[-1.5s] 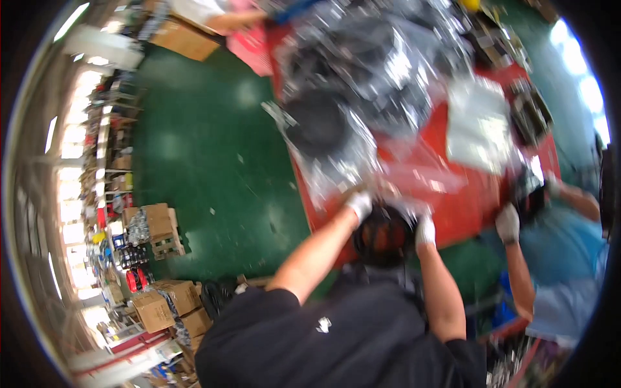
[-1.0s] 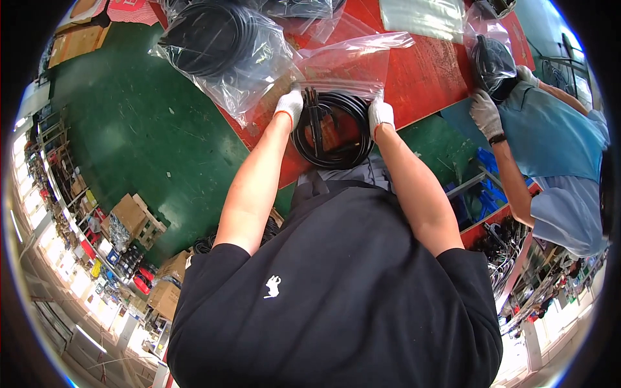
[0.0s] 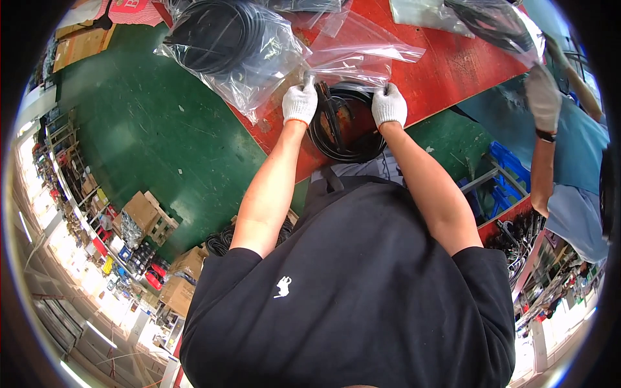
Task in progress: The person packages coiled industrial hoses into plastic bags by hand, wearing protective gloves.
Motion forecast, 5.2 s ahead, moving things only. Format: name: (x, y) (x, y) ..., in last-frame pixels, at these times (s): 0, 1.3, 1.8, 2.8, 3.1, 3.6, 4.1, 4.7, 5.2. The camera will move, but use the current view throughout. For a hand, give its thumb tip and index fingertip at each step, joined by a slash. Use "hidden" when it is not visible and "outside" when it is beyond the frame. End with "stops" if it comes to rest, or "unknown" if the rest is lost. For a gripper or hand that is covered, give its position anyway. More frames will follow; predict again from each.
black coiled hose: (346, 124) (351, 124) (353, 124) (351, 123) (351, 124) (345, 121) (352, 140) (339, 173) hidden
clear plastic bag: (357, 56) (354, 61) (347, 71) (348, 72) (348, 83) (344, 103) (352, 134) (338, 163) hidden
left hand: (308, 72)/(307, 92) (313, 107)/(312, 112) (303, 111)/(304, 113) (309, 119)/(307, 126) (309, 132)/(305, 135) (312, 161)/(308, 161) (315, 168)/(322, 176) (221, 136)/(235, 151) (264, 15)/(289, 29)
right hand: (379, 83)/(380, 90) (390, 92)/(389, 91) (387, 97)/(390, 100) (391, 104)/(398, 107) (390, 110)/(396, 114) (386, 145)/(390, 144) (396, 150)/(391, 160) (445, 88)/(434, 111) (479, 47)/(466, 53)

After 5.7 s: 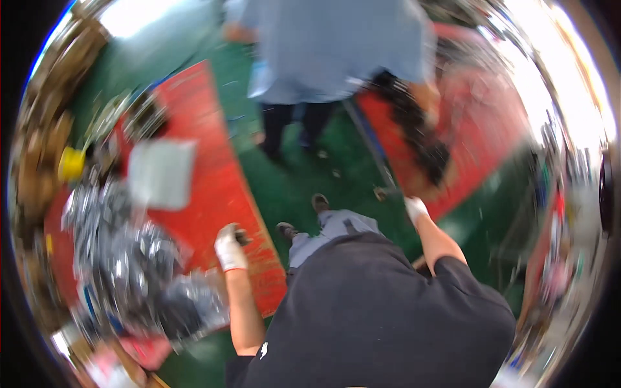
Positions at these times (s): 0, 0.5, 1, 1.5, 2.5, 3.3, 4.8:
black hose with connector: hidden (465, 151) (476, 144) (484, 147) (323, 215) (251, 322) (187, 324)
left hand: (232, 223)/(240, 224) (303, 176)/(308, 181) (410, 165)/(406, 171) (472, 146)/(470, 152) (208, 275)/(221, 271) (209, 323)/(223, 318) (170, 325)/(181, 320)
right hand: (405, 202)/(404, 204) (445, 185)/(450, 191) (445, 174)/(443, 179) (458, 173)/(457, 170) (372, 181)/(373, 178) (213, 304)/(206, 299) (294, 253)/(288, 251)

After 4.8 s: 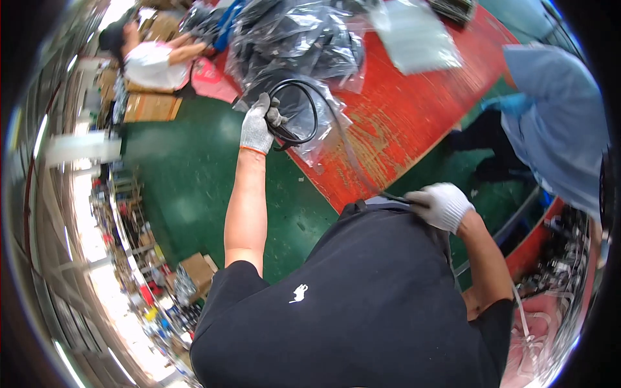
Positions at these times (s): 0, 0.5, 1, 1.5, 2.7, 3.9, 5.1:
black hose with connector: (293, 114) (378, 152) (324, 138) (351, 139) (361, 150) (353, 148) (355, 172)
left hand: (262, 94)/(274, 104) (348, 106)/(360, 128) (281, 104)/(290, 115) (331, 113)/(339, 133) (333, 106)/(365, 129) (350, 132)/(351, 148) (348, 159)/(346, 167)
right hand: (417, 206)/(414, 197) (391, 118)/(389, 107) (456, 213)/(456, 205) (371, 135)/(368, 123) (370, 136)/(374, 128) (359, 160)/(361, 145) (385, 137)/(384, 138)

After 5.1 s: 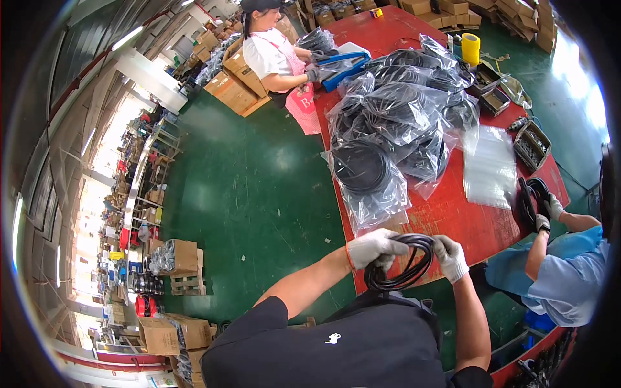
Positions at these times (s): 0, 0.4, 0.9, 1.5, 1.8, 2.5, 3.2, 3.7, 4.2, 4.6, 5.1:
black hose with connector: (399, 262) (373, 197) (426, 231) (412, 246) (382, 213) (416, 269) (417, 238) (430, 259) (429, 276) (409, 232) (423, 226)
left hand: (405, 252)/(398, 256) (355, 166)/(358, 173) (425, 218)/(418, 226) (390, 212)/(392, 221) (365, 188)/(358, 195) (401, 252)/(402, 253) (419, 209)/(413, 219) (438, 215)/(446, 243) (443, 263)/(436, 268) (382, 197)/(393, 207) (406, 188)/(406, 195)
right hand: (433, 245)/(430, 245) (451, 310)/(453, 299) (417, 289)/(417, 277) (456, 240)/(454, 228) (443, 325)/(444, 314) (437, 234)/(435, 225) (428, 293)/(431, 286) (452, 266)/(453, 257) (441, 260)/(440, 248) (466, 277)/(466, 267) (437, 324)/(440, 312)

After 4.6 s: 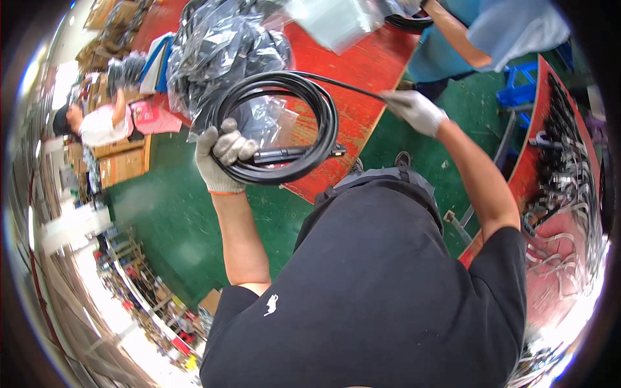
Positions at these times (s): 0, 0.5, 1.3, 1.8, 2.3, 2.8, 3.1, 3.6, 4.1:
black hose with connector: (275, 127) (283, 109) (368, 116) (376, 140) (282, 107) (367, 106) (421, 136) (417, 144) (319, 97)
left hand: (209, 131)/(225, 128) (241, 97)/(246, 103) (354, 92)/(366, 100) (350, 97)/(363, 119) (227, 106)/(241, 104) (368, 110)/(369, 116) (427, 114)/(429, 121) (410, 139)/(409, 138) (276, 80)/(292, 85)
right hand: (387, 109)/(380, 101) (398, 174)/(391, 161) (370, 131)/(375, 114) (362, 124)/(359, 93) (419, 140)/(412, 125) (402, 175)/(396, 168) (405, 150)/(420, 138) (455, 141)/(457, 130) (472, 159)/(470, 144)

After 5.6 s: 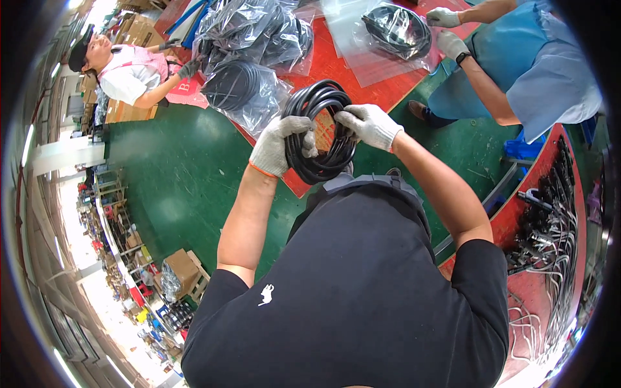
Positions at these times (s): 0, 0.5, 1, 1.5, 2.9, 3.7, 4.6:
black hose with connector: (319, 132) (335, 145) (332, 115) (346, 132) (344, 143) stops
clear plastic bag: hidden hidden hidden hidden (358, 59) (349, 57) (338, 87)
left hand: (298, 121)/(310, 126) (326, 135)/(330, 139) (349, 141)/(338, 137) (313, 104)/(297, 101) (339, 76)/(337, 74) (334, 80)/(335, 78) (307, 116)/(311, 124)
right hand: (337, 117)/(340, 120) (338, 127)/(349, 126) (379, 125)/(385, 131) (356, 119)/(377, 107) (374, 92)/(381, 81) (356, 81)/(357, 77) (344, 107)/(352, 113)

